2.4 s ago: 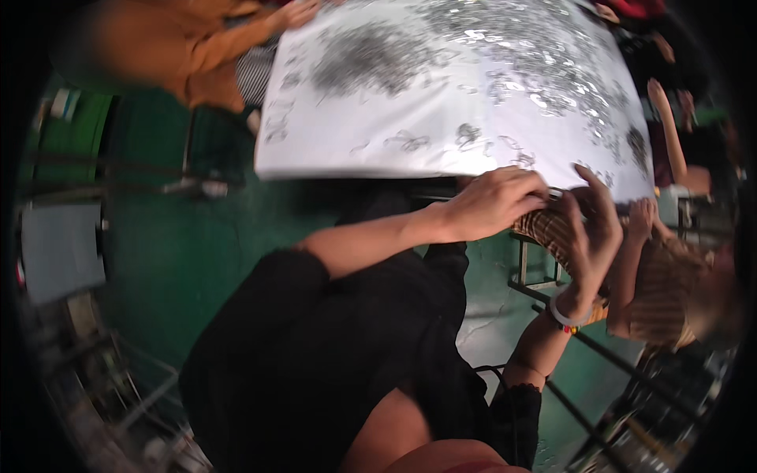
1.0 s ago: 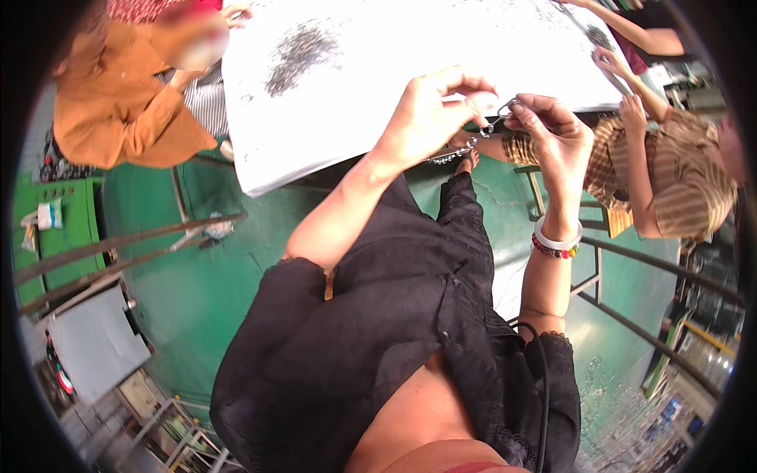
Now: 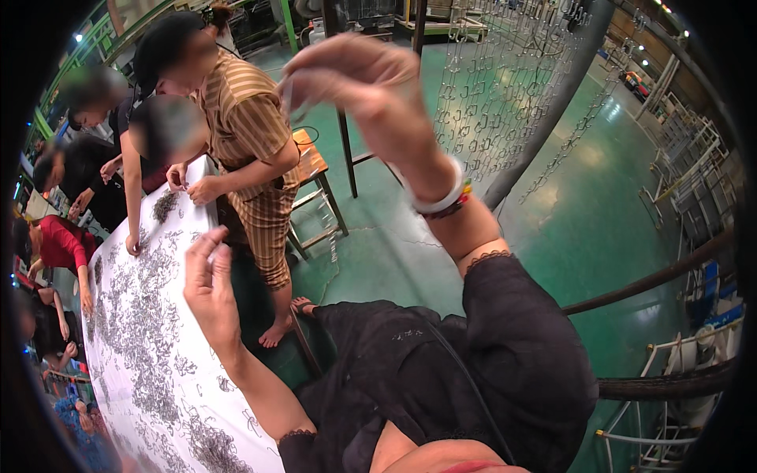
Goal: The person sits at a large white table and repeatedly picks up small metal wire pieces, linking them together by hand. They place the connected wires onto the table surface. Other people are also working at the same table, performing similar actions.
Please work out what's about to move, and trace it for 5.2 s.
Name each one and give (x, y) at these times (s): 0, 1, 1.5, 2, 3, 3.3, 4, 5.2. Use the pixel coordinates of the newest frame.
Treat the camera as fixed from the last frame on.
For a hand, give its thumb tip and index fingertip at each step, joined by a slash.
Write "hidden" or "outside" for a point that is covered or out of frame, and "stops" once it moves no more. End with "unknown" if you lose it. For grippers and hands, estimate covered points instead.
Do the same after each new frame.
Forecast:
chain of linked metal hooks: (324, 207) (586, 115) (589, 136) hidden hidden hidden hidden hidden
left hand: (225, 248)/(223, 233) (262, 331)/(261, 325) (265, 326)/(264, 319) (303, 332)/(302, 331) (220, 434)/(219, 431) (224, 384)/(220, 386) (210, 419)/(209, 419) (204, 388)/(202, 389)
right hand: (300, 82)/(288, 70) (643, 5)/(643, 4) (643, 9)/(640, 6) unknown

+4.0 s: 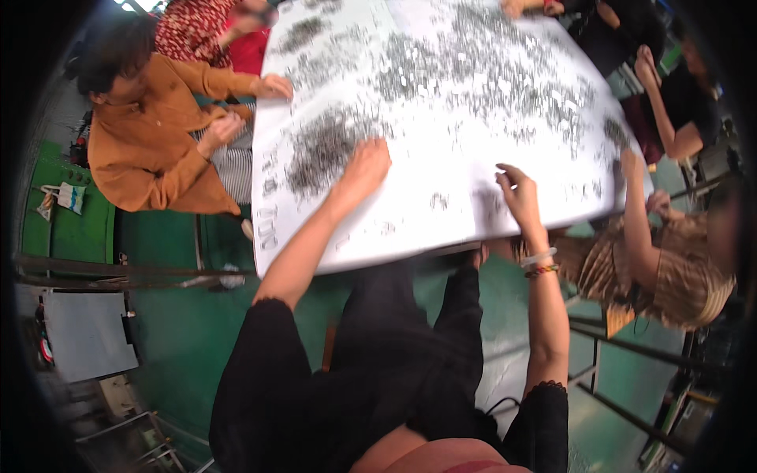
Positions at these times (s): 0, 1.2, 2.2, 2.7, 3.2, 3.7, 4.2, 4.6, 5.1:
chain of linked metal hooks: hidden (450, 203) (436, 205) (457, 210) (473, 215) (488, 242) (483, 254) (472, 245) (471, 255)
left hand: (380, 157)/(378, 153) (446, 200)/(442, 192) (430, 206)/(428, 204) (446, 207)/(444, 203) (437, 198)/(436, 182) (414, 176)/(413, 168) (483, 246)/(481, 241) (465, 246)/(465, 241) (461, 251)/(460, 247)
right hand: (499, 178)/(498, 169) (459, 210)/(454, 196) (468, 152)/(472, 150) (474, 172)/(467, 161) (489, 210)/(492, 194) (499, 240)/(501, 225) (490, 256)/(491, 246) (477, 159)/(477, 155) (489, 156)/(486, 149)

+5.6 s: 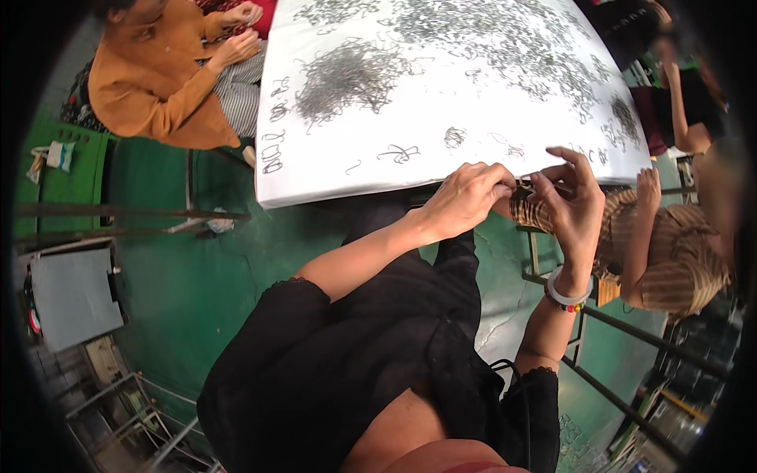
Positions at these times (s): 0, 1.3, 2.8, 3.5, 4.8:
chain of linked metal hooks: (522, 184) (517, 205) (480, 227) (504, 200) (500, 186)
left hand: (506, 191)/(507, 184) (381, 117)/(379, 111) (492, 182)/(492, 173) (491, 202)/(489, 199) (485, 199)/(481, 187)
right hand: (538, 179)/(546, 151) (542, 201)/(541, 189) (516, 217)/(517, 206) (520, 189)/(530, 168) (507, 193)/(507, 193)

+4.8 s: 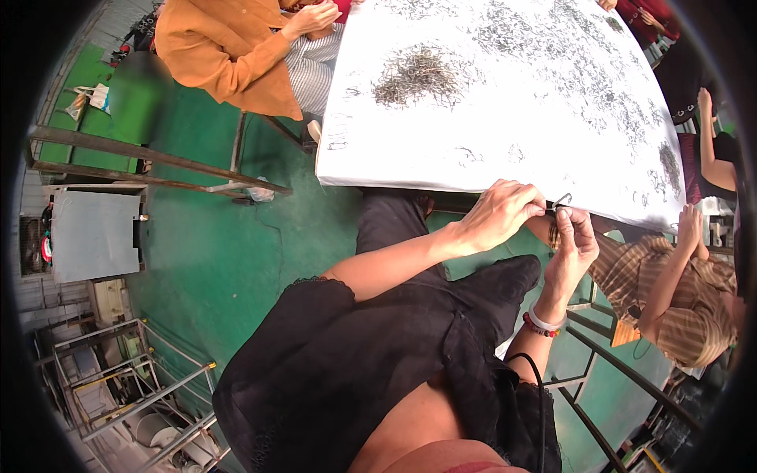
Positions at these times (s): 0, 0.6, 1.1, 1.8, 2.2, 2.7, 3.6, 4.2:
chain of linked metal hooks: (556, 206) (537, 216) (523, 217) (543, 204) (540, 207) (531, 212) (527, 217) (532, 239)
left hand: (540, 215)/(539, 203) (430, 105)/(426, 102) (471, 124)/(470, 118) (535, 209)/(536, 204) (529, 211)/(529, 205) (528, 213)/(529, 207) (427, 100)/(425, 98) (534, 144)/(535, 140)
right hand: (560, 213)/(561, 214) (552, 216)/(554, 217) (541, 223)/(544, 224) (554, 184)/(558, 171) (527, 117)/(528, 116) (526, 116)/(527, 116) (547, 219)/(550, 218) (551, 240)/(557, 238)

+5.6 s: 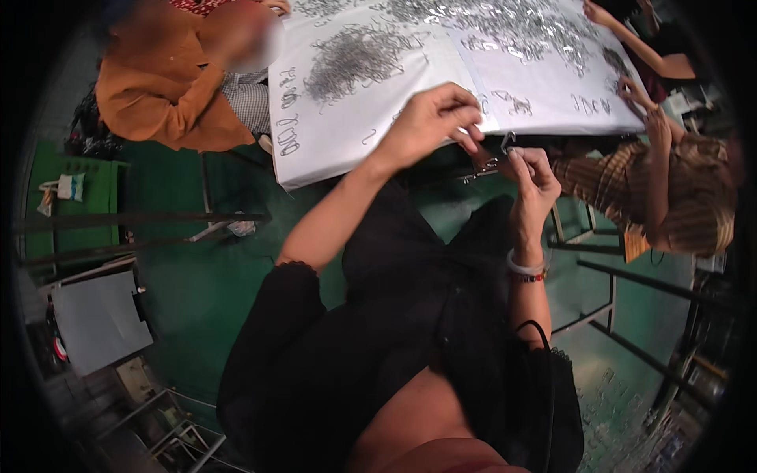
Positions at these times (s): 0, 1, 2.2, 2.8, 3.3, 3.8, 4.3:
chain of linked metal hooks: (492, 163) (500, 146) (478, 140) (497, 132) (506, 129) (495, 143) (515, 133)
left hand: (475, 114)/(477, 110) (490, 149)/(491, 143) (389, 83)/(386, 81) (491, 113)/(492, 107) (496, 121)/(498, 118) (488, 138)/(488, 136) (508, 137)/(508, 130)
right hand: (513, 156)/(513, 155) (478, 57)/(475, 55) (510, 115)/(506, 106) (515, 127)/(513, 119) (533, 109)/(530, 107) (530, 68)/(530, 65) (523, 135)/(543, 110)

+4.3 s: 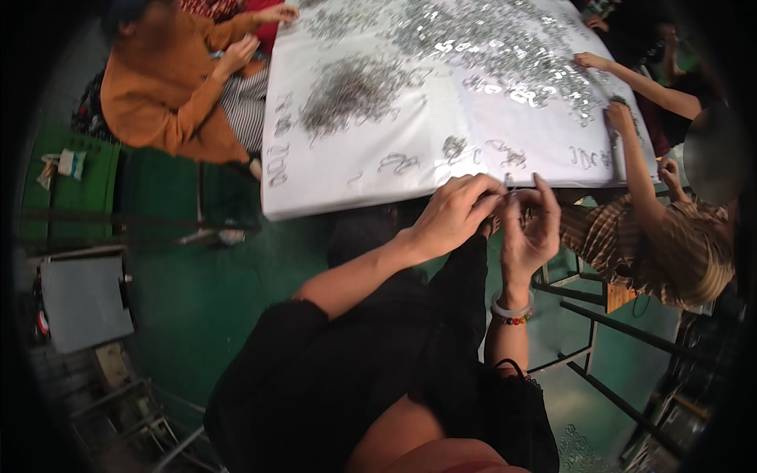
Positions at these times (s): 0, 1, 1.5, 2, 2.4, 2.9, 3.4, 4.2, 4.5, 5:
chain of linked metal hooks: (503, 196) (478, 211) (516, 202) (501, 199) (492, 204) (509, 190) (468, 199) (481, 215) (469, 216) (483, 211)
left hand: (495, 199)/(496, 192) (386, 94)/(390, 74) (515, 194)/(513, 185) (495, 200)/(496, 195) (483, 203)/(485, 200) (501, 199)/(499, 193) (439, 153)/(437, 133) (379, 137)/(379, 128) (364, 114)/(369, 107) (354, 82)/(352, 80)
right hand: (511, 199)/(536, 176) (519, 197)/(546, 179) (512, 210)/(540, 199) (530, 107)/(530, 101) (524, 108)/(524, 104) (524, 178)/(530, 166) (529, 183)/(528, 177) (524, 193)/(524, 182) (522, 197)/(520, 191) (519, 200)/(520, 184)

